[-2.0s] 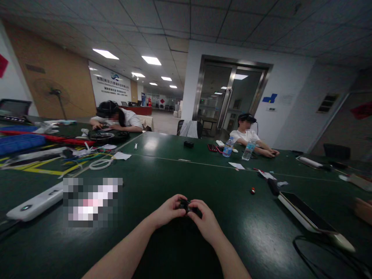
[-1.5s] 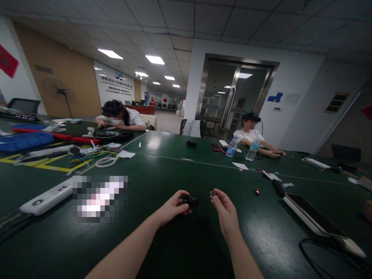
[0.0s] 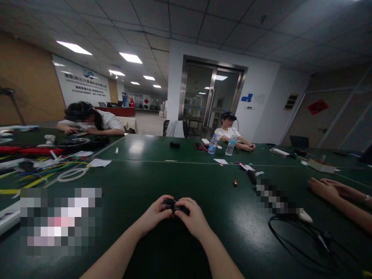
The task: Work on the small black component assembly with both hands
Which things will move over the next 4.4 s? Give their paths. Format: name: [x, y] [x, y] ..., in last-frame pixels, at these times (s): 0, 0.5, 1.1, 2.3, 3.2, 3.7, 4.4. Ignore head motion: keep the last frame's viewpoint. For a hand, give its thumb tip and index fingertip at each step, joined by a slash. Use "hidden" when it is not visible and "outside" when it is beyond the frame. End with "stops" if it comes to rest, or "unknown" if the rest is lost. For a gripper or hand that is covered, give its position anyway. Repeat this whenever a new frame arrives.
left hand: [174, 211]/[174, 200] [173, 208]/[173, 200] [175, 204]/[173, 204] [170, 196]/[172, 200] [173, 211]/[174, 202] [172, 211]/[175, 201] [170, 208]/[172, 195]
right hand: [177, 213]/[174, 206] [179, 212]/[177, 199] [176, 217]/[174, 203] [179, 211]/[178, 199] [176, 212]/[174, 205] [177, 211]/[175, 206] [183, 201]/[183, 196]

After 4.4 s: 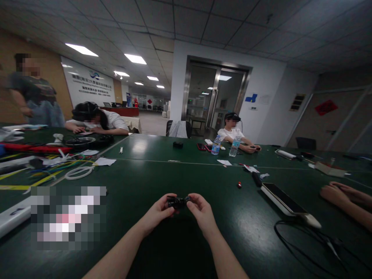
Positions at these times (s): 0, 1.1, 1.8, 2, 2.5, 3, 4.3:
left hand: [174, 209]/[176, 196] [175, 210]/[177, 197] [175, 209]/[178, 198] [175, 206]/[177, 199] [177, 205]/[177, 205] [178, 204]/[177, 204] [176, 212]/[177, 200]
right hand: [187, 202]/[187, 196] [187, 203]/[186, 196] [181, 212]/[180, 197] [182, 211]/[181, 197] [180, 214]/[179, 200] [180, 215]/[181, 200] [181, 211]/[180, 200]

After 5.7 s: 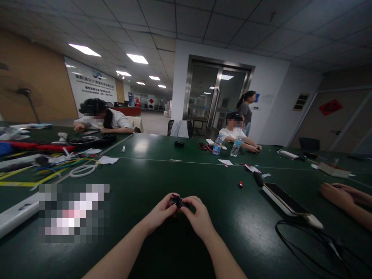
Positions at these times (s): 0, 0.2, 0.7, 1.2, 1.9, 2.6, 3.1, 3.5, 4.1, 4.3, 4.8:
right hand: [183, 208]/[181, 204] [187, 204]/[186, 197] [201, 194]/[200, 188] [200, 194]/[201, 186] [181, 209]/[180, 201] [182, 213]/[181, 197] [182, 214]/[181, 199] [183, 213]/[181, 200] [183, 212]/[181, 200] [185, 206]/[183, 196] [184, 208]/[182, 198]

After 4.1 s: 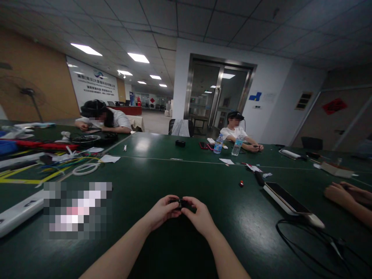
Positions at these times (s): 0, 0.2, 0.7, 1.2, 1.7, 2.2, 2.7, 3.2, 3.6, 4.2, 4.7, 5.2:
small black component assembly: [182, 204] [180, 200] [179, 200] [180, 199] [179, 197] [178, 200] [180, 201] [178, 205] [179, 204] [179, 203] [179, 199] [181, 199]
tiny metal piece: hidden hidden hidden hidden [203, 191] [181, 198] hidden hidden hidden hidden hidden hidden
left hand: [179, 203]/[179, 199] [178, 205]/[179, 194] [177, 202]/[179, 194] [178, 204]/[179, 194] [176, 201]/[178, 190] [178, 204]/[181, 195] [176, 201]/[179, 195] [178, 205]/[177, 201] [179, 205]/[176, 198] [176, 198]/[177, 194] stops
right hand: [183, 210]/[182, 198] [185, 204]/[184, 195] [185, 206]/[182, 196] [187, 201]/[186, 195] [207, 190]/[204, 186] [182, 208]/[179, 200] [189, 198]/[185, 196] [179, 212]/[178, 201] [179, 214]/[179, 201] [181, 209]/[180, 198] [184, 204]/[183, 195] [185, 206]/[184, 192]

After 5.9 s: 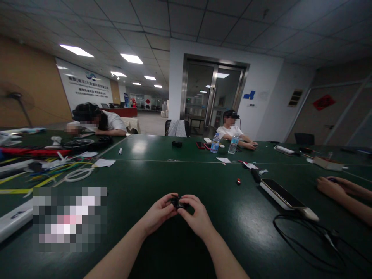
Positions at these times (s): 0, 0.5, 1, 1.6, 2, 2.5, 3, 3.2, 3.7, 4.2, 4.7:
tiny metal piece: hidden hidden [193, 192] [202, 188] [198, 190] [181, 201] hidden hidden hidden hidden hidden
right hand: [180, 210]/[179, 203] [182, 206]/[180, 200] [194, 195]/[194, 188] [205, 189]/[202, 184] [198, 193]/[199, 185] [182, 206]/[180, 199] [179, 213]/[175, 205] [181, 212]/[177, 199] [181, 210]/[179, 198] [182, 205]/[180, 197] [181, 207]/[180, 195]

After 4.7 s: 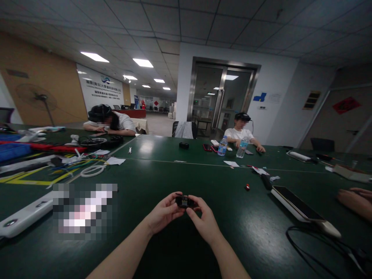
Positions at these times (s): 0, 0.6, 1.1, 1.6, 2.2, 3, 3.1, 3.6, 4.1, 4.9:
tiny metal piece: hidden hidden hidden hidden [211, 194] [220, 194] [216, 194] [187, 200] hidden hidden
right hand: [188, 209]/[187, 197] [186, 212]/[184, 205] [188, 212]/[185, 206] [193, 204]/[191, 199] [214, 193]/[211, 189] [224, 193]/[220, 190] [219, 192]/[216, 191] [187, 210]/[186, 203] [193, 202]/[190, 195] [187, 213]/[189, 197]

